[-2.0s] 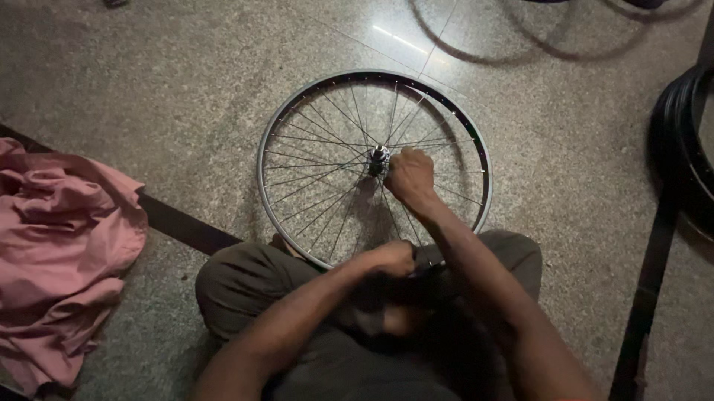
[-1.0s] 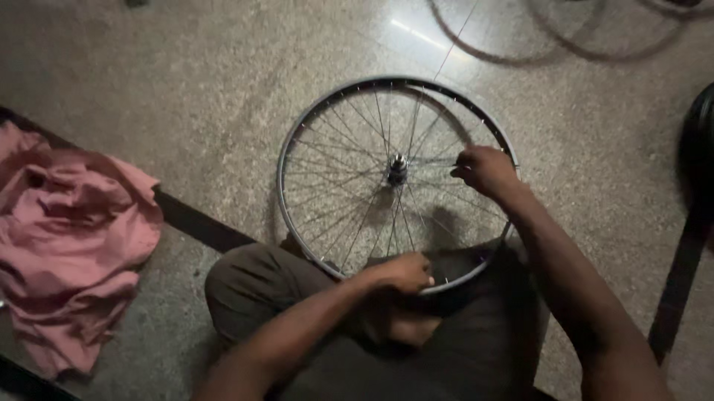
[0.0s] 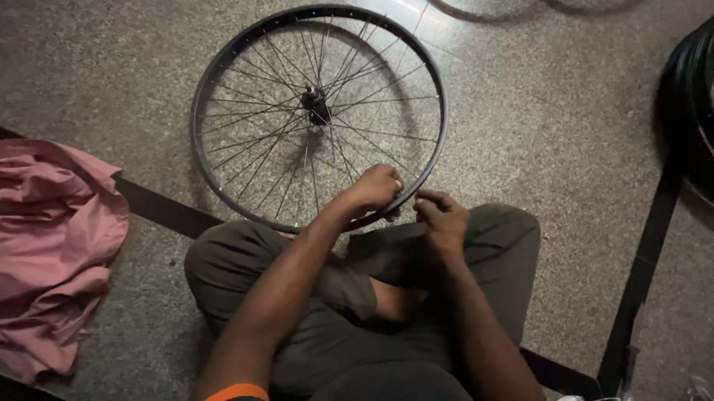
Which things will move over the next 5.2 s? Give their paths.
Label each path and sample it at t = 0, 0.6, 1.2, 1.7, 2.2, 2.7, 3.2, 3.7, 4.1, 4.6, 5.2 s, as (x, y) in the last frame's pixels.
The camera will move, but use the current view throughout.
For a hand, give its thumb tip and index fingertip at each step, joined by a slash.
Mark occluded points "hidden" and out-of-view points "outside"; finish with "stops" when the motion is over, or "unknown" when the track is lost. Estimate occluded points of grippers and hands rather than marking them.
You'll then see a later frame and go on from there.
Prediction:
black spoked bicycle wheel: (318, 110) (315, 111) (317, 114) (324, 113) (327, 115) (376, 133) (371, 122) (371, 124) (358, 108) (350, 99) (349, 94)
left hand: (400, 185)/(400, 194) (393, 191)/(393, 199) (399, 190)/(387, 196) (400, 190)/(389, 194) (393, 201)/(388, 202) (389, 239)/(386, 234) (395, 231)/(395, 226) (389, 238)/(390, 233) (379, 212)/(369, 214) (342, 128)/(323, 115) (341, 136)/(328, 130)
right hand: (421, 200)/(421, 192) (404, 201)/(405, 196) (401, 202)/(407, 198) (403, 204)/(408, 200) (402, 212)/(405, 209) (322, 73)/(334, 64) (355, 83)/(354, 77) (354, 83)/(354, 79) (366, 81)/(378, 75) (378, 142)/(389, 127) (380, 125)/(384, 121)

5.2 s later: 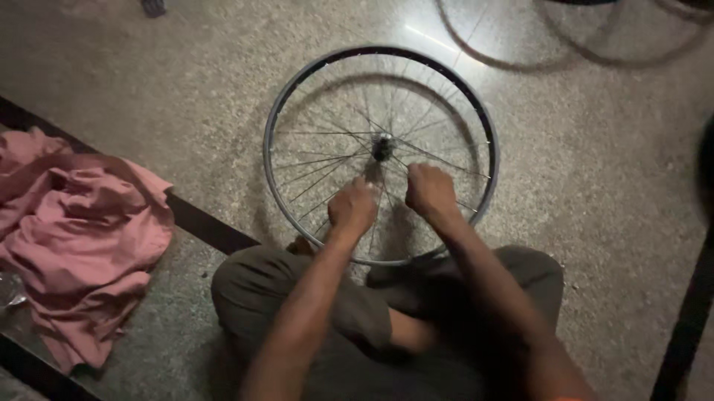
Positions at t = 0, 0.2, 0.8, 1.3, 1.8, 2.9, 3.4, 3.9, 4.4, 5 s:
black spoked bicycle wheel: (382, 149) (385, 151) (376, 157) (377, 155) (378, 154) (368, 153) (362, 151) (374, 147) (370, 143) (346, 140)
left hand: (372, 189)/(358, 182) (368, 195)/(359, 188) (385, 193)/(377, 190) (383, 185)/(381, 192) (381, 183)/(378, 190) (390, 192)/(392, 193) (381, 198)/(380, 184) (398, 246)/(392, 237) (418, 221)/(406, 218) (413, 209)/(406, 207)
right hand: (412, 181)/(416, 178) (415, 191)/(414, 189) (391, 237)/(396, 229) (407, 163)/(409, 161) (422, 167)/(435, 162) (389, 200)/(389, 187) (385, 247)/(383, 235) (450, 195)/(444, 185) (480, 221)/(478, 212) (456, 234)/(454, 228)

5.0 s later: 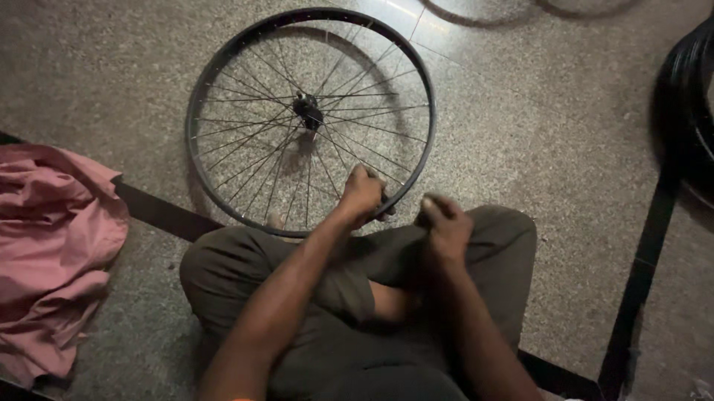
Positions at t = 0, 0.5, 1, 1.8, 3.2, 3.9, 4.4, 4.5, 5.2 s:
left hand: (383, 180)/(377, 178) (388, 184)/(384, 188) (385, 186)/(384, 193) (391, 191)/(382, 189) (393, 195)/(385, 205) (394, 193)/(381, 203) (386, 201)/(375, 205) (380, 201)/(369, 199) (372, 205)/(367, 204)
right hand: (427, 200)/(426, 195) (399, 207)/(399, 203) (396, 206)/(400, 201) (398, 207)/(403, 202) (398, 209)/(398, 203) (395, 211)/(395, 207) (419, 208)/(424, 195) (474, 209)/(481, 198) (535, 186)/(558, 185)

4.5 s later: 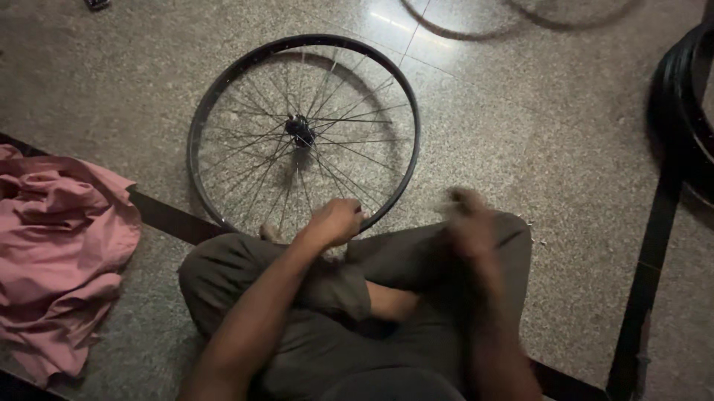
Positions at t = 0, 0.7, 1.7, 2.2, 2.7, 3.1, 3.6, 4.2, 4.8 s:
black spoked bicycle wheel: (300, 133) (296, 143) (295, 137) (295, 137) (279, 139) (282, 133) (278, 130) (276, 127) (270, 128)
left hand: (363, 214)/(353, 212) (356, 218)/(351, 218) (369, 207)/(365, 215) (369, 205)/(366, 211) (349, 201)/(346, 211) (350, 198)/(344, 208) (350, 197)/(347, 206) (350, 196)/(346, 205) (332, 193)/(326, 203)
right hand: (454, 217)/(461, 206) (512, 193)/(533, 192) (508, 258)/(508, 241) (499, 235)/(501, 230) (536, 231)/(533, 226) (498, 239)/(502, 232) (504, 224)/(511, 223) (485, 230)/(490, 234) (517, 234)/(520, 231)

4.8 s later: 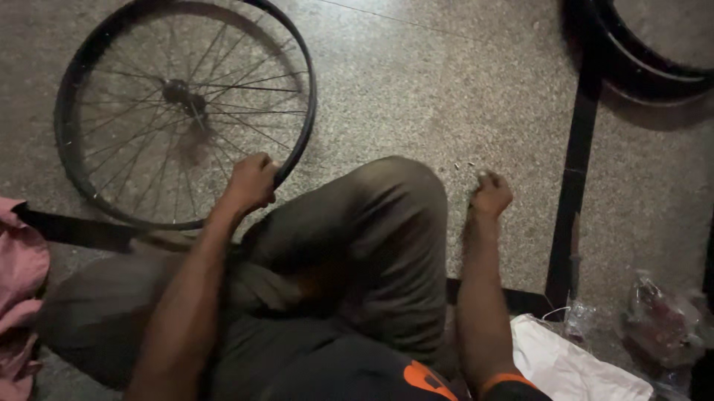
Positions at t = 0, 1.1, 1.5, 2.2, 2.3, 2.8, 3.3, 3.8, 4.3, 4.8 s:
black spoked bicycle wheel: (185, 101) (192, 97) (189, 107) (177, 109) stops
left hand: (276, 163)/(272, 176) (274, 165)/(270, 178) (278, 171)/(275, 184) (276, 178)/(274, 188) (273, 178)/(271, 189) (272, 175)/(269, 185) (274, 181)/(277, 188) (279, 181)/(285, 186) (284, 182)/(286, 189) (285, 180)/(285, 186)
right hand: (480, 172)/(482, 169) (454, 171)/(460, 166) (465, 166)/(464, 161) (495, 172)/(492, 174) (512, 178)/(507, 180) (417, 148)/(417, 134) (294, 183)/(295, 179) (301, 198)/(302, 192) (296, 198)/(295, 194) (294, 195)/(299, 188)

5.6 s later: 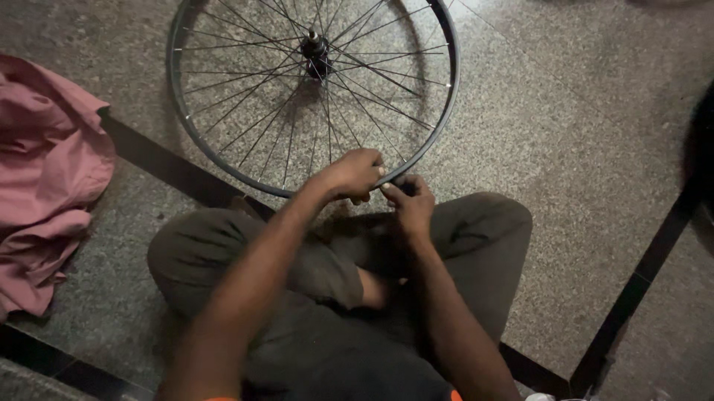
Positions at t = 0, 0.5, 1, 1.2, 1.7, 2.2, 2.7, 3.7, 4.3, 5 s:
black spoked bicycle wheel: (316, 57) (319, 52) (317, 47) (318, 50) (320, 46) (322, 48) (326, 49) (312, 62) (291, 53) (289, 63)
left hand: (382, 171)/(378, 174) (383, 166)/(367, 169) (376, 172)/(372, 173) (380, 171)/(373, 172) (381, 165)/(368, 166) (379, 170)/(374, 173) (382, 165)/(359, 179) (346, 81)/(337, 81) (319, 68)/(314, 64) (310, 69)/(321, 73)
right hand: (385, 186)/(395, 186) (381, 183)/(386, 182) (384, 183)/(388, 183) (382, 183)/(386, 181) (385, 181)/(387, 179) (386, 179)/(387, 176) (415, 174)/(412, 169) (460, 130)/(452, 129) (425, 130)/(422, 128) (418, 130)/(415, 130)

